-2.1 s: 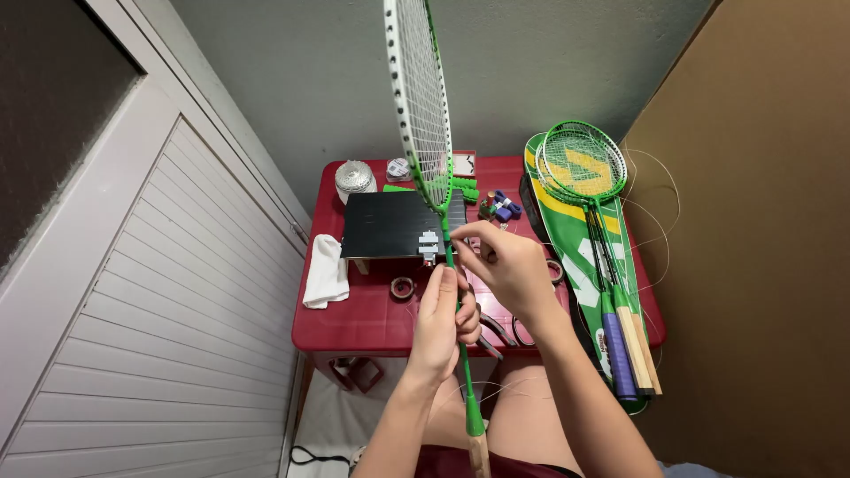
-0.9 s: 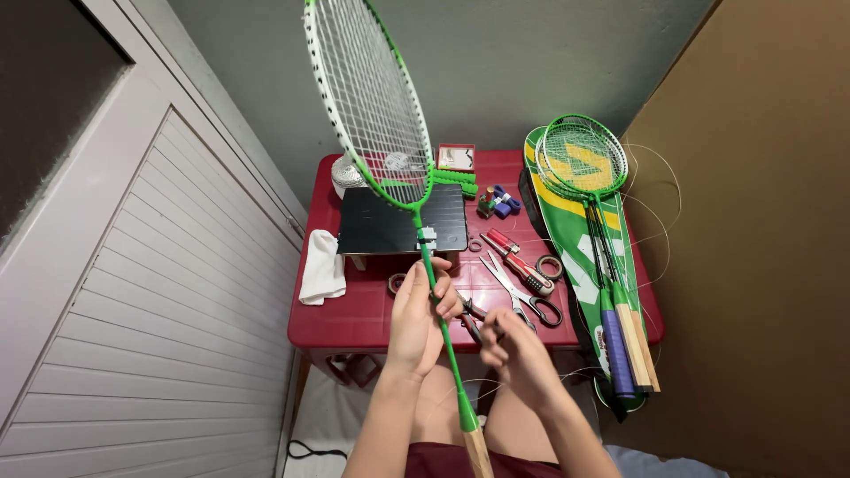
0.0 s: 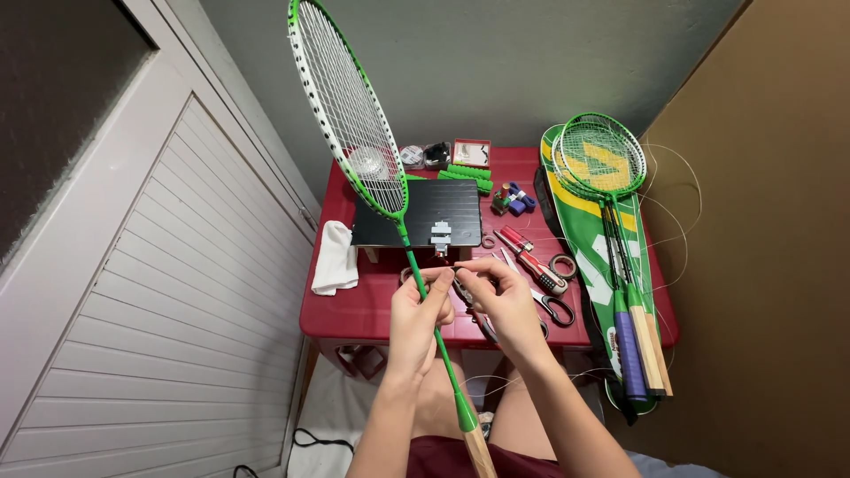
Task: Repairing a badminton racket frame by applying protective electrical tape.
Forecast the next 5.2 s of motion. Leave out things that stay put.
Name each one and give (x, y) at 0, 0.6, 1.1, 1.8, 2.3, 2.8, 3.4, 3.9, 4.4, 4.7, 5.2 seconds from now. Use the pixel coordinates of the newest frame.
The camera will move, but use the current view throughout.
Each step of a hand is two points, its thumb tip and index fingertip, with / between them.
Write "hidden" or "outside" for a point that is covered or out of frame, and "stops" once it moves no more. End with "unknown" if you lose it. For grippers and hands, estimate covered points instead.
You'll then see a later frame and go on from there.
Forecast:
green and white badminton racket: (401, 226) (369, 236) (367, 233) (365, 235) (384, 234) (380, 233) (375, 236) (381, 233) (407, 207) (447, 188) (451, 192)
black tape scrap: (454, 270) hidden hidden (446, 287) (454, 275) (442, 268) hidden hidden hidden hidden hidden
black tape strip: (405, 239) (374, 249) (373, 247) (371, 249) (388, 247) (386, 248) (381, 249) (387, 247) (412, 228) (451, 215) (457, 218)
left hand: (444, 276)/(454, 273) (413, 277)/(432, 273) (411, 276)/(428, 273) (410, 278)/(427, 275) (440, 278)/(439, 272) (432, 276)/(433, 276) (422, 277)/(430, 272) (407, 273)/(413, 266) (422, 254)/(437, 251) (460, 241)/(475, 225) (449, 228)/(457, 219)
right hand: (463, 277)/(457, 268) (443, 293)/(446, 289) (448, 294)/(444, 291) (451, 270)/(446, 265) (490, 264)/(469, 227) (447, 274)/(445, 271) (439, 298)/(449, 291) (441, 295)/(452, 289) (471, 324)/(437, 353) (480, 370)/(463, 375) (504, 369)/(473, 386)

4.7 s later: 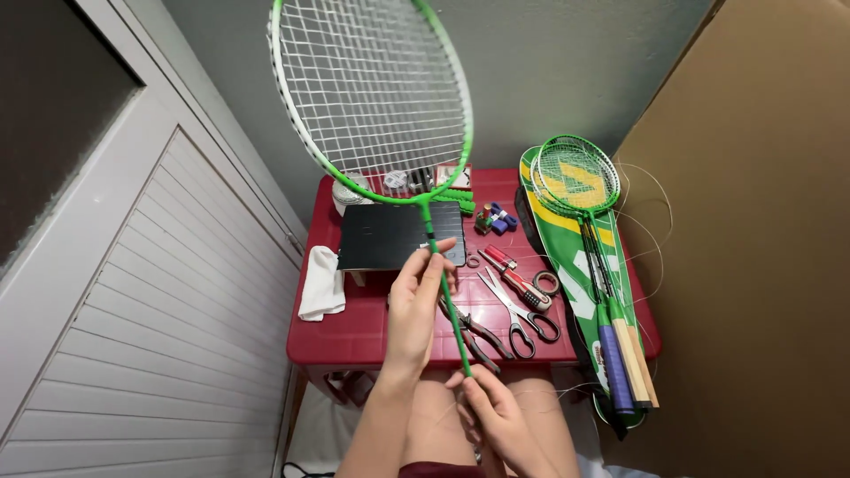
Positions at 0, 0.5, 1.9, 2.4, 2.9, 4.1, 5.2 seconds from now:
green and white badminton racket: (425, 208) (429, 212) (438, 211) (430, 213) (444, 213) (446, 213) (417, 211)
black tape strip: (430, 234) (434, 237) (442, 235) (436, 239) (448, 237) (448, 238) (418, 234)
left hand: (438, 258)/(452, 243) (426, 247)/(435, 238) (435, 251)/(436, 233) (436, 245)/(433, 242) (440, 247)/(442, 230) (456, 260)/(464, 250) (406, 239)/(418, 239)
right hand: (467, 386)/(450, 392) (489, 384)/(460, 403) (500, 382)/(487, 416) (499, 380)/(477, 414) (506, 381)/(501, 415) (498, 374)/(496, 401) (487, 382)/(455, 384)

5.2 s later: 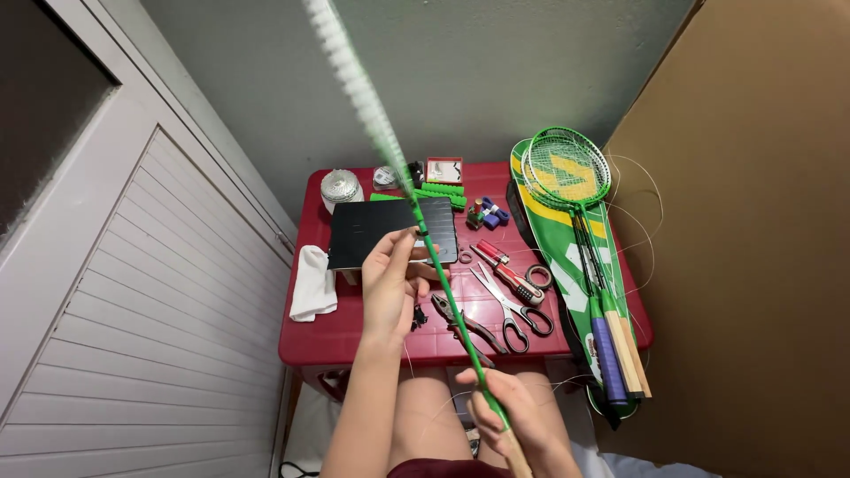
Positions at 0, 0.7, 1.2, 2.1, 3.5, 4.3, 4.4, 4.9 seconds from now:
green and white badminton racket: (416, 207) (419, 216) (468, 210) (490, 214) (476, 214) stops
black tape strip: (418, 231) (416, 244) (414, 252) (412, 312) hidden (400, 318) (401, 317) hidden
left hand: (407, 236)/(419, 236) (414, 238)/(428, 235) (402, 251)/(407, 246) (418, 323)/(417, 315) (404, 324)/(408, 312) (399, 318)/(398, 312) (400, 319)/(399, 311) (415, 323)/(408, 316)
right hand: (490, 377)/(458, 379) (493, 379)/(475, 380) (517, 363)/(503, 367) (531, 362)/(516, 363) (525, 358)/(509, 357) stops

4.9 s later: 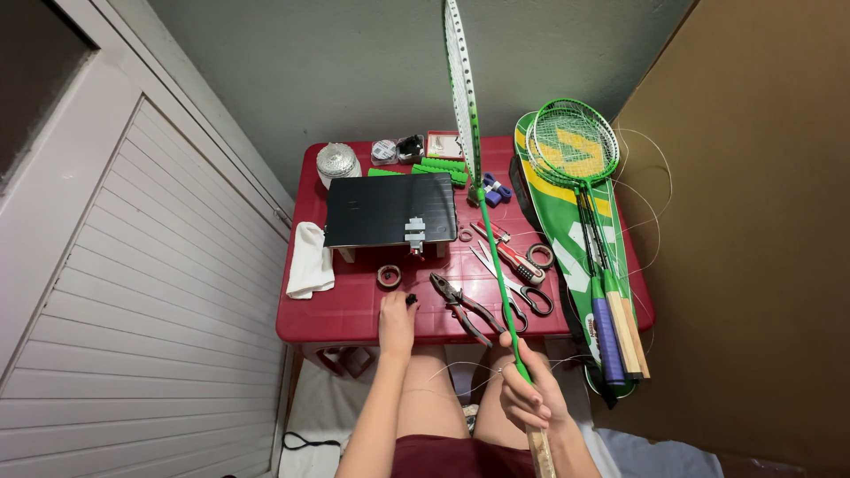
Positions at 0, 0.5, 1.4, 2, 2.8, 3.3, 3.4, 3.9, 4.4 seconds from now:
green and white badminton racket: (481, 197) (492, 176) (428, 161) (287, 175) (280, 94) (554, 105) (579, 113) (504, 109) (504, 122)
white cloth: (309, 262) (309, 262) (309, 262) (313, 257) (450, 278) (458, 306) (470, 284) (462, 269) (481, 220)
left hand: (415, 305)/(408, 298) (414, 305)/(412, 293) (423, 351)/(416, 356) (342, 359)/(333, 361) (375, 290)/(381, 278) (468, 312)/(464, 288) (474, 322)/(452, 287) (477, 331)/(474, 327) (479, 342)/(479, 352)
right hand: (525, 344)/(508, 341) (517, 336)/(490, 330) (431, 301)/(419, 288) (315, 282)/(311, 274) (495, 272)/(475, 273) (457, 294)/(462, 258) (476, 271)/(472, 252) (488, 238)/(486, 211) (526, 177)/(482, 170)

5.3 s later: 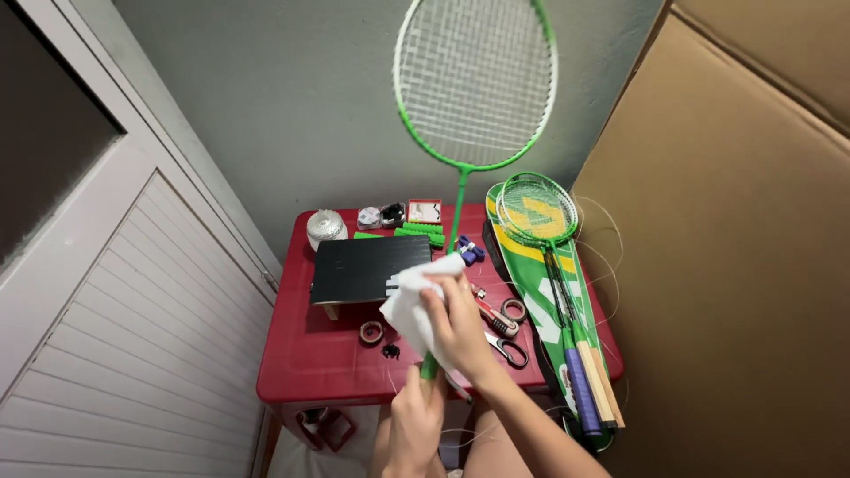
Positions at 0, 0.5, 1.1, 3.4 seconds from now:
green and white badminton racket: (465, 175) (459, 147) (476, 205) (497, 309)
white cloth: (420, 303) (421, 286) (452, 241) (555, 147)
left hand: (438, 382)/(430, 370) (450, 364)/(443, 365) (462, 394)/(456, 396) (378, 432)/(379, 432)
right hand: (427, 292)/(426, 278) (413, 311)/(428, 274) (466, 244)/(463, 210) (554, 140)/(561, 149)

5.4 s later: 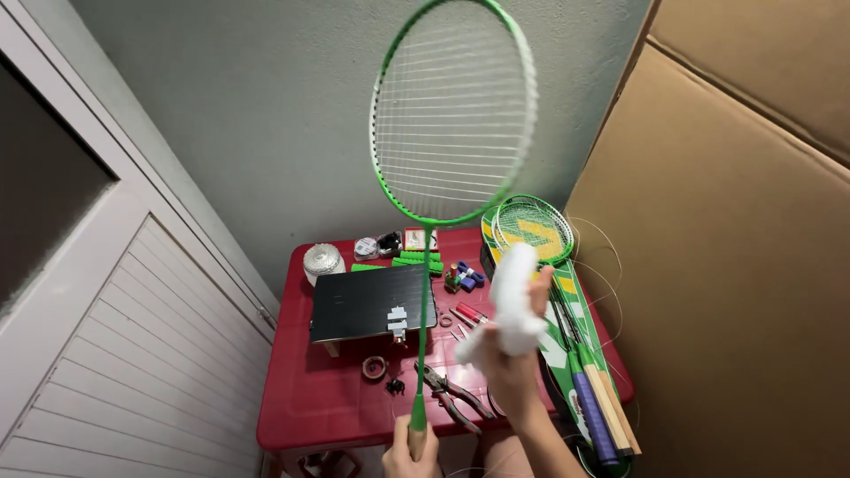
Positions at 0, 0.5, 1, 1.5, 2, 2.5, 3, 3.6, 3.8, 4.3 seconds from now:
green and white badminton racket: (429, 231) (444, 245) (459, 259) (464, 194) (269, 201) (167, 247) (222, 234) (255, 234) (261, 229) (356, 109)
white cloth: (513, 303) (496, 267) (578, 169) (427, 320) (422, 369) (297, 391) stops
black electrical tape roll: (375, 368) (375, 368) (375, 368) (375, 368) (375, 368) (375, 368) (375, 368) (379, 356) (389, 340) (479, 316)
right hand: (492, 323)/(508, 291) (502, 265)/(489, 247) (577, 182)/(572, 172) (442, 306)/(422, 305) (418, 365)/(412, 356) (330, 374)/(341, 347) (368, 374)/(372, 352) (386, 369)/(388, 359) (400, 355)/(399, 346) (492, 330)/(478, 322)

